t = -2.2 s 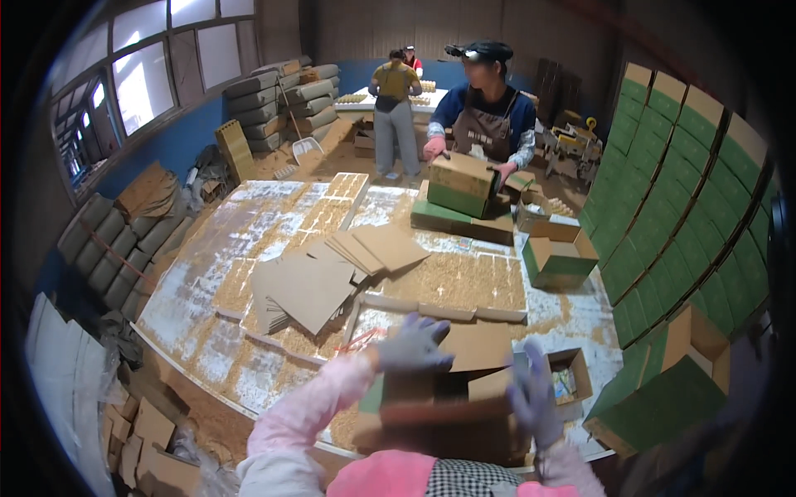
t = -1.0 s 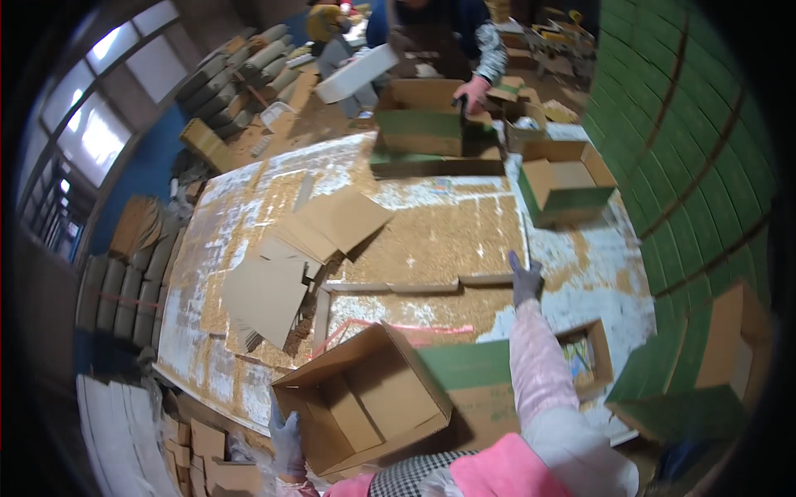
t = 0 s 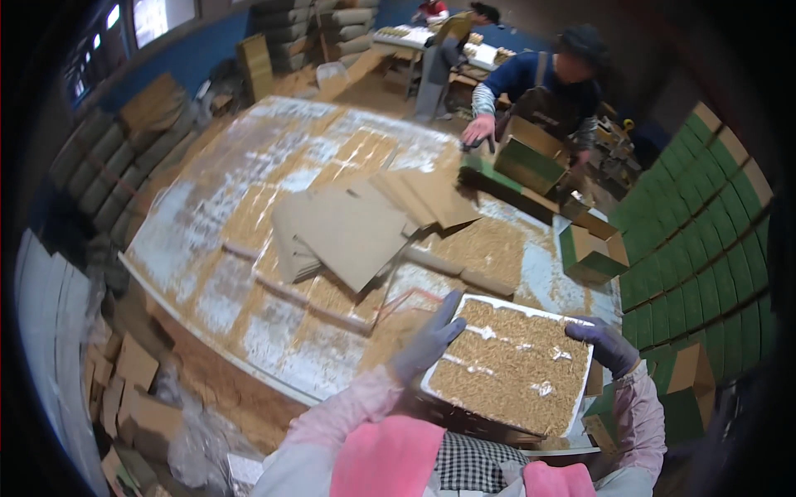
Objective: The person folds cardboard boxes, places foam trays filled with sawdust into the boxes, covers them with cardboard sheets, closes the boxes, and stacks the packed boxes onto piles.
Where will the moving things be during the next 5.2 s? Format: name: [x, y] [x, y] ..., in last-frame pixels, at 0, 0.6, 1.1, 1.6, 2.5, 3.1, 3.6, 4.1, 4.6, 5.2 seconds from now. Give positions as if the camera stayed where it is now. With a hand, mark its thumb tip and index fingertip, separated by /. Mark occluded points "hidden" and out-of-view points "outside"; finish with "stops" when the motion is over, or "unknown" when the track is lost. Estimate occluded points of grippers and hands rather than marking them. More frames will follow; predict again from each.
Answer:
green and brown cardboard box: [473, 425] [494, 366] [481, 348] [481, 348] [490, 366] [488, 365] [547, 341] [714, 372] [725, 370] [700, 370]
white foam tray of sawdust: [510, 367] [486, 360] [486, 360] [486, 360] hidden hidden hidden hidden hidden hidden
cardboard sheet: [354, 236] [349, 220] [477, 263] [448, 275] [469, 354] [479, 349] [479, 349] hidden hidden hidden
left hand: [460, 317]/[451, 291] [337, 257]/[347, 237] [421, 306]/[442, 277] [420, 312]/[424, 285] [496, 410]/[496, 396] [440, 352]/[433, 313] [470, 330]/[468, 292] [675, 321]/[676, 319] [695, 327]/[693, 329] [677, 342]/[674, 351]
right hand: [571, 328]/[561, 332] [519, 344]/[519, 333] [567, 356]/[570, 356] [552, 376]/[555, 372] [495, 376]/[488, 354] [503, 386]/[510, 359] [564, 369]/[557, 357] [666, 425]/[672, 421] [667, 434]/[677, 431] [676, 432]/[682, 430]

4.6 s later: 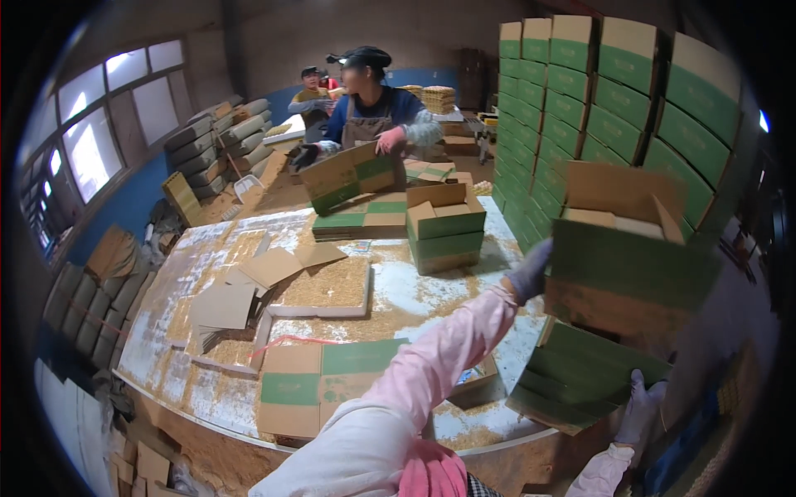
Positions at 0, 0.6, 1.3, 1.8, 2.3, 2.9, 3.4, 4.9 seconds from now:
green and brown cardboard box: [622, 255] [599, 276] [608, 288] stops
green and brown cardboard box: [330, 385] [330, 385] [330, 385] [330, 385] [346, 391] [280, 348] [302, 364] [336, 372]
left hand: [561, 235]/[575, 238] [577, 265]/[589, 276] [239, 447]/[264, 428] [126, 390]/[119, 368] [303, 435]/[297, 411] [237, 380]/[232, 353] [304, 388]/[316, 364] [230, 351]/[228, 340]
right hand: [636, 374]/[656, 361] [649, 366]/[663, 357] [365, 456]/[343, 433] [254, 411]/[233, 390] [408, 421]/[448, 390] [357, 397]/[376, 341] [324, 323]/[353, 285] [377, 357]/[387, 343]

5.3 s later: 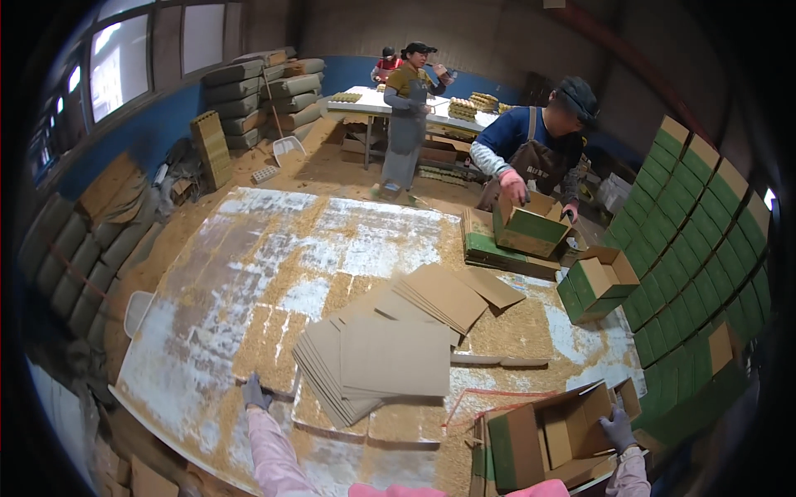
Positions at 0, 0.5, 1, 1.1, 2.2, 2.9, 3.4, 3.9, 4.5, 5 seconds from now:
green and brown cardboard box: [553, 441] [545, 440] [536, 420] [529, 420] [538, 458] [531, 431] [543, 436] [569, 426] stops
white foam tray of sawdust: [270, 352] [230, 398] [298, 463] [407, 450] [551, 396] [542, 427] [536, 435] [536, 435] [536, 435] hidden
cardboard sheet: [396, 357] [396, 357] [396, 357] [396, 357] [396, 357] [396, 357] [362, 352] [493, 324] [555, 376] [541, 413]
left hand: [250, 372]/[256, 369] [201, 419]/[206, 414] [230, 481]/[245, 457] [321, 481]/[331, 454] [520, 390]/[522, 391] [529, 427]/[508, 398] [370, 377]/[372, 355] [498, 362]/[501, 348] [555, 420]/[572, 406] [558, 449]/[569, 435]
right hand: [599, 418]/[605, 409] [595, 421]/[598, 409] [577, 418]/[575, 408] [569, 419]/[566, 410] [566, 421]/[564, 410] [582, 421]/[580, 419] [592, 427]/[593, 419] [601, 402]/[598, 403] [585, 410]/[585, 406] [595, 431]/[591, 428]

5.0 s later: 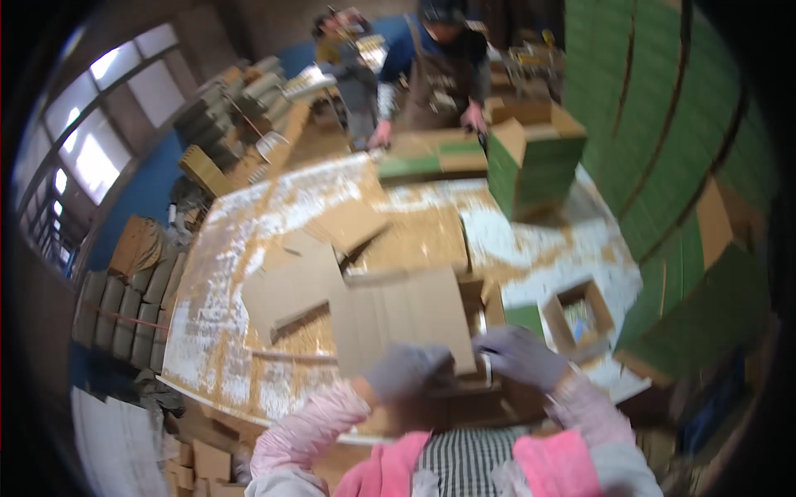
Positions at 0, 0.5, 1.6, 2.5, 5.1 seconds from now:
green and brown cardboard box: [460, 348] [460, 348] [632, 149] [752, 219] [752, 219]
green and brown cardboard box: [525, 326] [525, 326] [525, 326] [525, 326] [453, 356]
cardboard sheet: [400, 323] [447, 345] [615, 152] hidden hidden
left hand: [436, 371]/[446, 355] [407, 373]/[404, 352] [532, 174]/[536, 174] [576, 324]/[574, 287] [320, 360]/[324, 365]
right hand: [491, 354]/[489, 349] [475, 343]/[475, 319] unknown

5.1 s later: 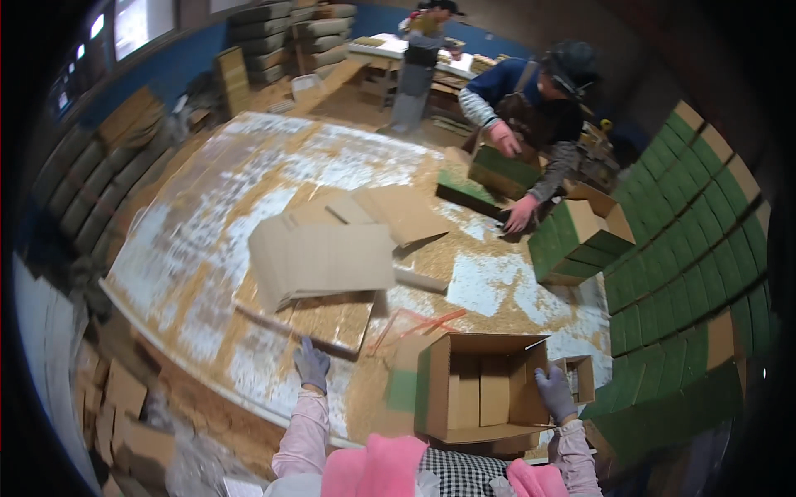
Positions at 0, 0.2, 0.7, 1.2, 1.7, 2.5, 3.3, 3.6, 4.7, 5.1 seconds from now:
green and brown cardboard box: [485, 388] [491, 392] [493, 388] [490, 382] [496, 422] [500, 380] [531, 391] [531, 391] [533, 380] [740, 283]
white foam tray of sawdust: [330, 323] [344, 320] [336, 316] [322, 343] [493, 348] [479, 385] [479, 385] [479, 385] hidden hidden
cardboard sheet: [342, 258] [342, 258] [342, 258] [342, 258] [342, 258] [338, 241] [469, 276] [500, 358] [508, 374] hidden
small printed packet: hidden hidden hidden hidden hidden hidden [576, 369] [540, 362] hidden hidden
left hand: [319, 339]/[320, 344] [329, 327]/[329, 339] [323, 320]/[300, 328] [259, 373]/[281, 358] [472, 339]/[476, 348] [322, 283]/[322, 257] [425, 346]/[438, 327] [470, 401]/[491, 388] [470, 367]/[469, 320] [698, 253]/[696, 248]
right hand: [542, 373]/[549, 368] [539, 379]/[547, 373] [540, 375]/[544, 366] [535, 364]/[533, 356] [517, 356]/[513, 347] [535, 389]/[537, 372] [572, 376]/[572, 369] [545, 377]/[544, 365] [547, 393]/[538, 377] [723, 412]/[734, 410]

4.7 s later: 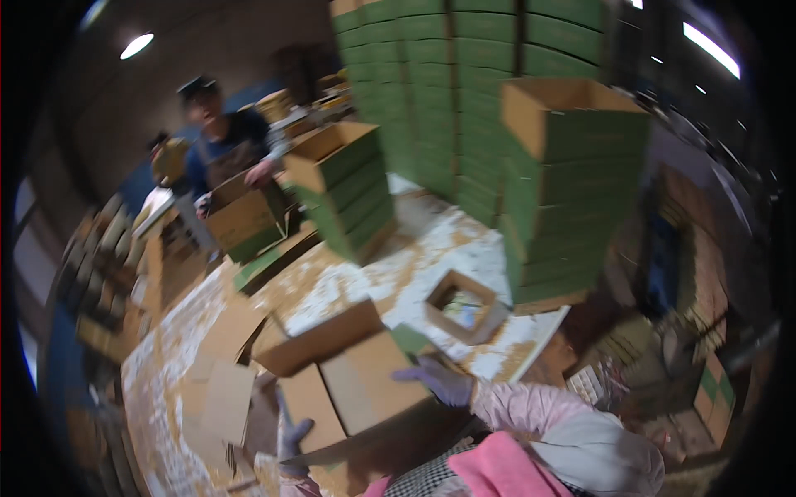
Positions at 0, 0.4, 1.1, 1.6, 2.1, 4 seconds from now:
green and brown cardboard box: [348, 391] [459, 56] [576, 64] stops
green and brown cardboard box: [417, 344] [417, 344] [417, 344] [385, 409] [355, 382] [402, 391]
stack of cardboard sheets: [221, 404] [221, 404] [221, 404] [221, 404] [221, 404] [233, 384]
left hand: [310, 420]/[291, 384] [361, 118]/[372, 110] [503, 168]/[507, 168] [380, 477]/[354, 461] [289, 405]/[277, 389] [241, 412]/[231, 412]
right hand: [398, 371]/[393, 358] [633, 151]/[645, 129] [649, 176]/[659, 167] [470, 407]/[461, 365] [371, 307]/[363, 301] [408, 351]/[406, 341]

